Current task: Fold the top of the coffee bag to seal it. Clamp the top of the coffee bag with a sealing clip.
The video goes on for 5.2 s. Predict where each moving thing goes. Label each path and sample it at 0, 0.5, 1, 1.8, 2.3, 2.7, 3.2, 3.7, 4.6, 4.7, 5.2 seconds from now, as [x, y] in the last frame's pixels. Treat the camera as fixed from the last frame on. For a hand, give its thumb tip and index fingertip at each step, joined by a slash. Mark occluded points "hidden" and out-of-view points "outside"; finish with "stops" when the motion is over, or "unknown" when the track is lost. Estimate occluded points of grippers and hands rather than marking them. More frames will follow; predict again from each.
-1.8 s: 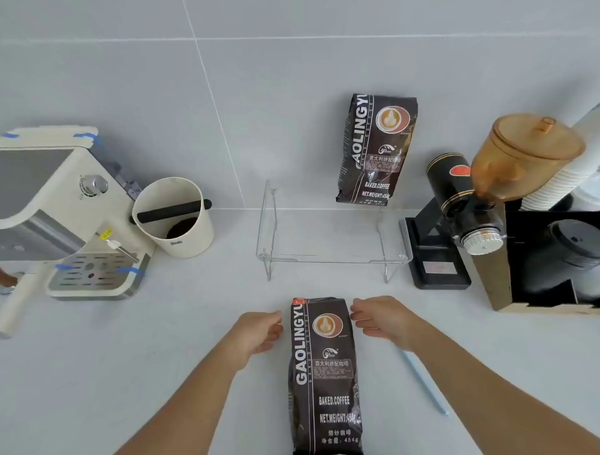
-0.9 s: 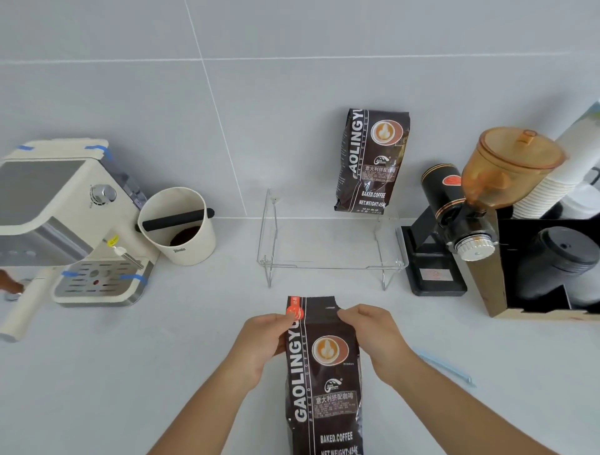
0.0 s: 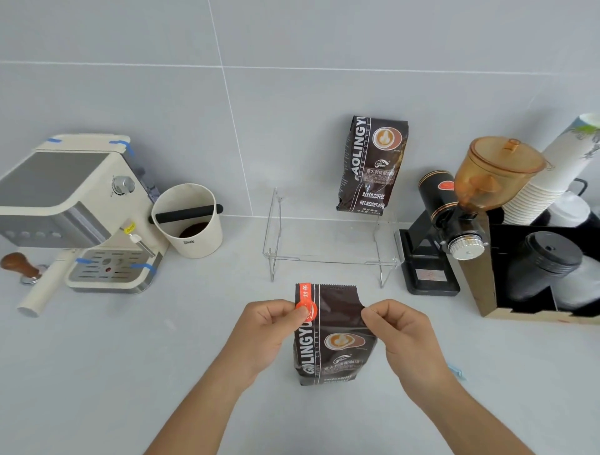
dark brown coffee bag: [332, 338] [332, 341] [329, 346] [330, 353] [330, 358] [330, 353] [331, 355] [331, 355] [334, 350] [334, 353] [330, 354]
light blue sealing clip: [456, 372] [456, 372] [456, 372] [456, 372] [456, 372] [456, 372] [418, 363] [411, 343] [335, 309] [330, 314] [324, 328]
left hand: [311, 307]/[312, 322] [303, 305]/[311, 313] [304, 316]/[309, 294] [313, 331]/[320, 306] [306, 327]/[315, 321] [297, 325]/[307, 321] [297, 330]/[306, 325] [295, 332]/[306, 322] [300, 319]/[297, 301] [300, 318]/[289, 296] [291, 327]/[295, 306]
right hand: [362, 312]/[364, 326] [349, 304]/[355, 300] [341, 314]/[334, 305] [342, 311]/[336, 311] [352, 328]/[346, 325] [395, 323]/[389, 306] [453, 371]/[446, 372] [444, 354]/[440, 359] [370, 295]/[359, 291] [364, 297]/[355, 295] [357, 303]/[344, 298]

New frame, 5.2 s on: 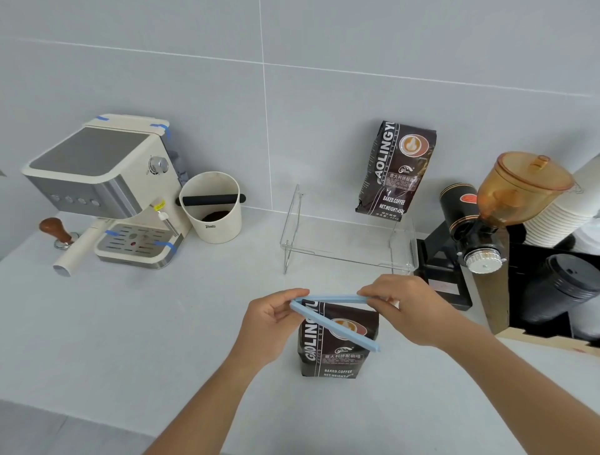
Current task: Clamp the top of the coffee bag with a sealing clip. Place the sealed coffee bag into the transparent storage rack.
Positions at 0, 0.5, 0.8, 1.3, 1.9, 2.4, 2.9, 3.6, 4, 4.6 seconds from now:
dark brown coffee bag: [337, 344] [335, 343] [338, 343] [341, 342] [341, 344] [341, 343] [338, 345] [334, 348] [334, 344] [344, 242]
light blue sealing clip: [336, 313] [346, 306] [360, 302] [382, 302] [383, 302] [384, 300] [373, 303] [343, 313] [345, 306] [370, 162]
left hand: [301, 315]/[308, 294] [301, 311]/[311, 291] [310, 317]/[316, 293] [332, 303]/[336, 291] [341, 309]/[346, 292] [342, 310]/[345, 301] [337, 312]/[339, 296] [312, 359]/[314, 324] [315, 356]/[314, 326] [321, 259]/[309, 232]
right hand: [368, 299]/[356, 293] [364, 345]/[359, 284] [371, 325]/[366, 289] [374, 321]/[369, 290] [375, 321]/[371, 301] [376, 314]/[373, 307] [372, 318]/[372, 309] [352, 357]/[352, 325] [353, 353]/[352, 327] [366, 258]/[372, 230]

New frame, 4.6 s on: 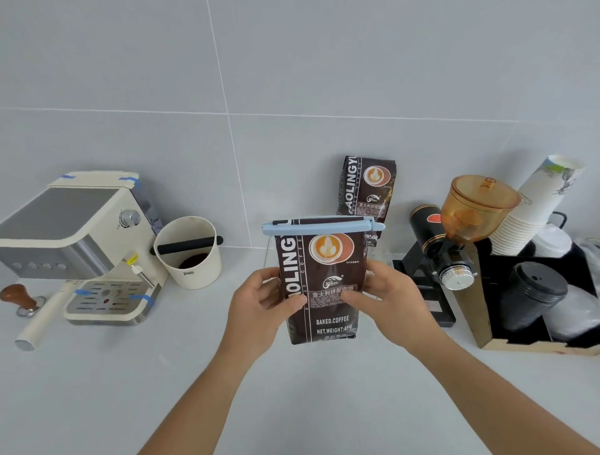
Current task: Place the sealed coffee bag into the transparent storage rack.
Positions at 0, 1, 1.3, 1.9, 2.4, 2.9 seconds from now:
dark brown coffee bag: [322, 281] [303, 196] [302, 202] [303, 202] stops
light blue sealing clip: [323, 227] [305, 155] [305, 167] [305, 166] [307, 160] [306, 158]
left hand: [301, 300]/[287, 275] [288, 208]/[279, 188] [286, 210]/[284, 192] [290, 220]/[281, 197] [292, 220]/[285, 193] [293, 218]/[289, 199]
right hand: [344, 295]/[346, 267] [317, 203]/[319, 182] [312, 212]/[311, 198] [314, 219]/[317, 194] [315, 212]/[317, 194] [320, 210]/[311, 196]

